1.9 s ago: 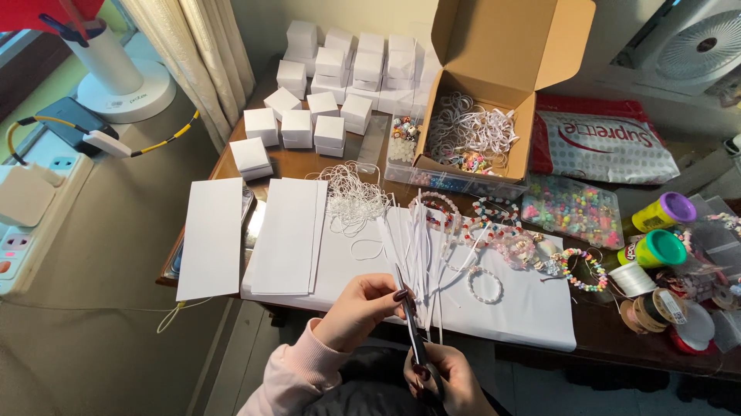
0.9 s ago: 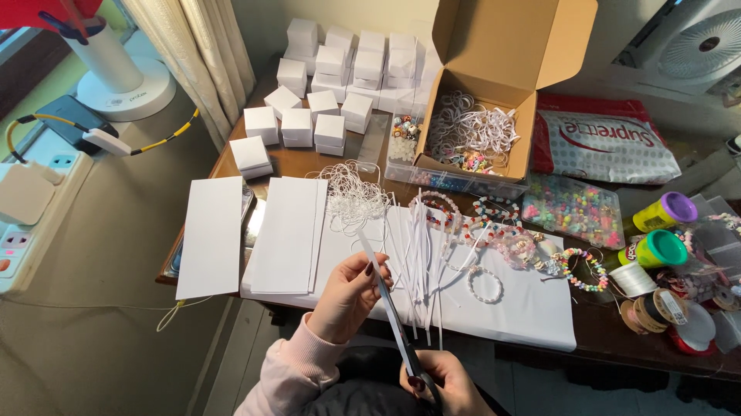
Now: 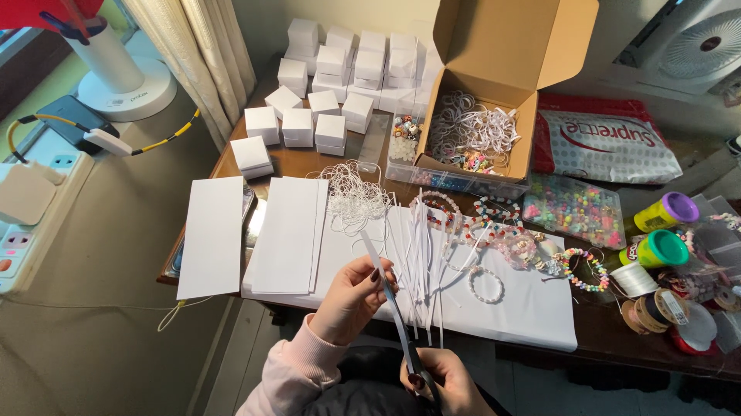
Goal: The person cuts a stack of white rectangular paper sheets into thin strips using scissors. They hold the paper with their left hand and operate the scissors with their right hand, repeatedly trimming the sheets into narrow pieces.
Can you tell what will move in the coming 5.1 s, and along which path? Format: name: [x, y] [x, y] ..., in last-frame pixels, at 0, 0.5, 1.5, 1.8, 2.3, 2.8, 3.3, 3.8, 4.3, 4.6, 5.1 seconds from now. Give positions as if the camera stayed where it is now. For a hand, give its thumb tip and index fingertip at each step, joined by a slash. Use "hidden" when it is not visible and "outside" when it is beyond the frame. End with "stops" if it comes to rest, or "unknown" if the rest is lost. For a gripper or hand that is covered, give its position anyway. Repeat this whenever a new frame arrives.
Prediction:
black-handled scissors: [411, 350] [409, 347] [407, 344] [408, 342] [408, 341] [410, 341] [403, 343] [405, 341] stops
narrow white paper strip: [386, 285] [386, 288] [387, 291] [389, 290] [390, 292] [394, 294] [385, 304] [388, 306] stops
left hand: [379, 274]/[388, 267] [377, 271]/[388, 267] [378, 271]/[387, 267] [382, 274]/[390, 269] [382, 277]/[391, 270] [386, 284]/[397, 278] [366, 259]/[375, 246] [371, 260]/[377, 246] [370, 260]/[375, 246] [376, 271]/[380, 255] [376, 270]/[381, 255]

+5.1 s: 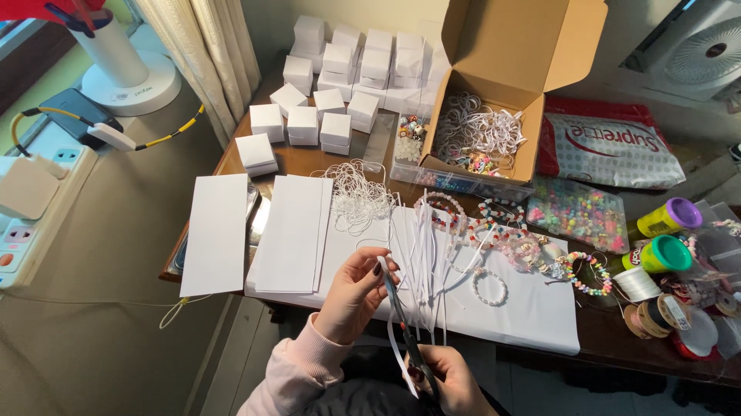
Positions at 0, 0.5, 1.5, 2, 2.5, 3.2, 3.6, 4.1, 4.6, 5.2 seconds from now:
black-handled scissors: [409, 336] [409, 334] [414, 333] [414, 331] [410, 334] [508, 335] [498, 332] [498, 330] [492, 333] [518, 326]
left hand: [380, 270]/[385, 255] [387, 276]/[391, 256] [401, 288]/[401, 266] [403, 287]/[399, 267] [372, 255]/[369, 235] [409, 240]/[410, 242] [423, 284]/[426, 283] [408, 298]/[418, 297] [395, 282]/[386, 257] [445, 289]/[406, 251]
right hand: [413, 368]/[416, 380] [410, 366]/[415, 378] [415, 364]/[413, 379] [414, 361]/[420, 376] [407, 360]/[418, 382] [501, 357]/[506, 384] [494, 356]/[501, 380] [482, 348]/[468, 358] [482, 352]/[485, 326] [505, 351]/[505, 329]

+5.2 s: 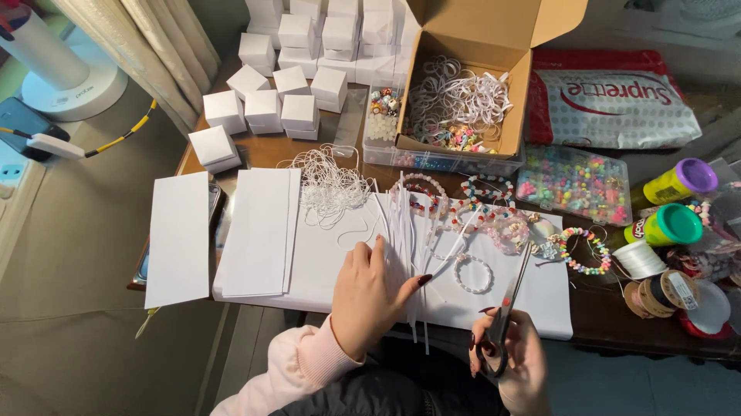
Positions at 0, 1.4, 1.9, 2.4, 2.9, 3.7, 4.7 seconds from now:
black-handled scissors: [502, 315] [500, 315] [504, 316] [486, 314] [449, 324] [436, 321] [435, 320]
bunch of thin white paper strips: [404, 246] [374, 226] [367, 212] [371, 235] stops
white rectangular paper sheet: [256, 231] [256, 231] [256, 231] [256, 231] [256, 231] [252, 229] [292, 210]
left hand: [424, 278]/[383, 239] [355, 248]/[358, 243] [354, 220]/[351, 212] [312, 237]/[300, 219] [228, 264]/[187, 260] [263, 258]/[224, 253] [273, 258]/[268, 260]
right hand: [487, 343]/[489, 318] [486, 337]/[483, 317] [489, 343]/[486, 318] [467, 345]/[473, 317] [423, 352]/[435, 330] [431, 325]/[422, 331] [424, 347]/[408, 332]

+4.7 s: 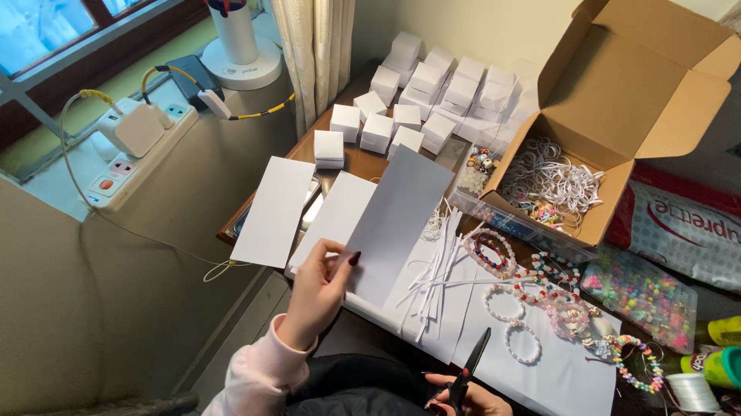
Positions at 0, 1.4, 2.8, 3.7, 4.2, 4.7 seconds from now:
black-handled scissors: [463, 378] [453, 366] [451, 368] [455, 365] [460, 368] [461, 377]
white rectangular paper sheet: [396, 225] [447, 247] [445, 243] [451, 253] [457, 263] [461, 272]
left hand: [355, 259]/[349, 260] [422, 311]/[411, 264] [421, 307]/[402, 249] [429, 314]/[413, 251] [431, 322]/[419, 256] [433, 329]/[426, 263]
right hand: [446, 400]/[430, 380] [447, 397]/[436, 394] [438, 392]/[439, 399] [445, 387]/[436, 393] [448, 386]/[440, 397] [445, 378]/[438, 391]

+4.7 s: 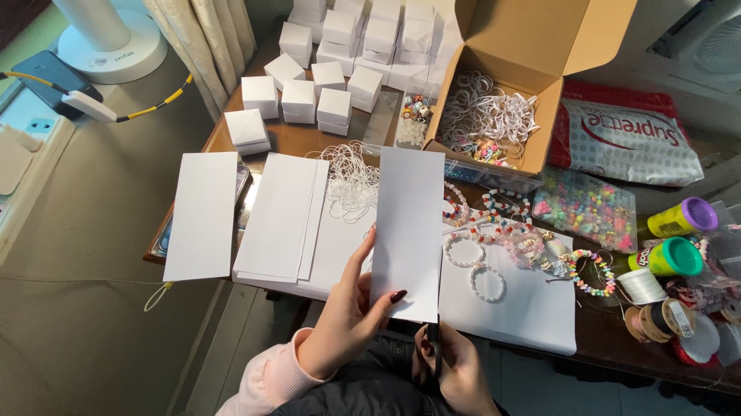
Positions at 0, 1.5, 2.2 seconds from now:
black-handled scissors: [434, 330] [435, 350] [432, 356]
white rectangular paper sheet: [408, 233] [417, 250] [418, 256]
left hand: [394, 296]/[374, 231] [402, 312]/[384, 243] [403, 317]/[386, 246]
right hand: [419, 336]/[415, 349] [419, 336]/[413, 336] [424, 331]/[414, 334]

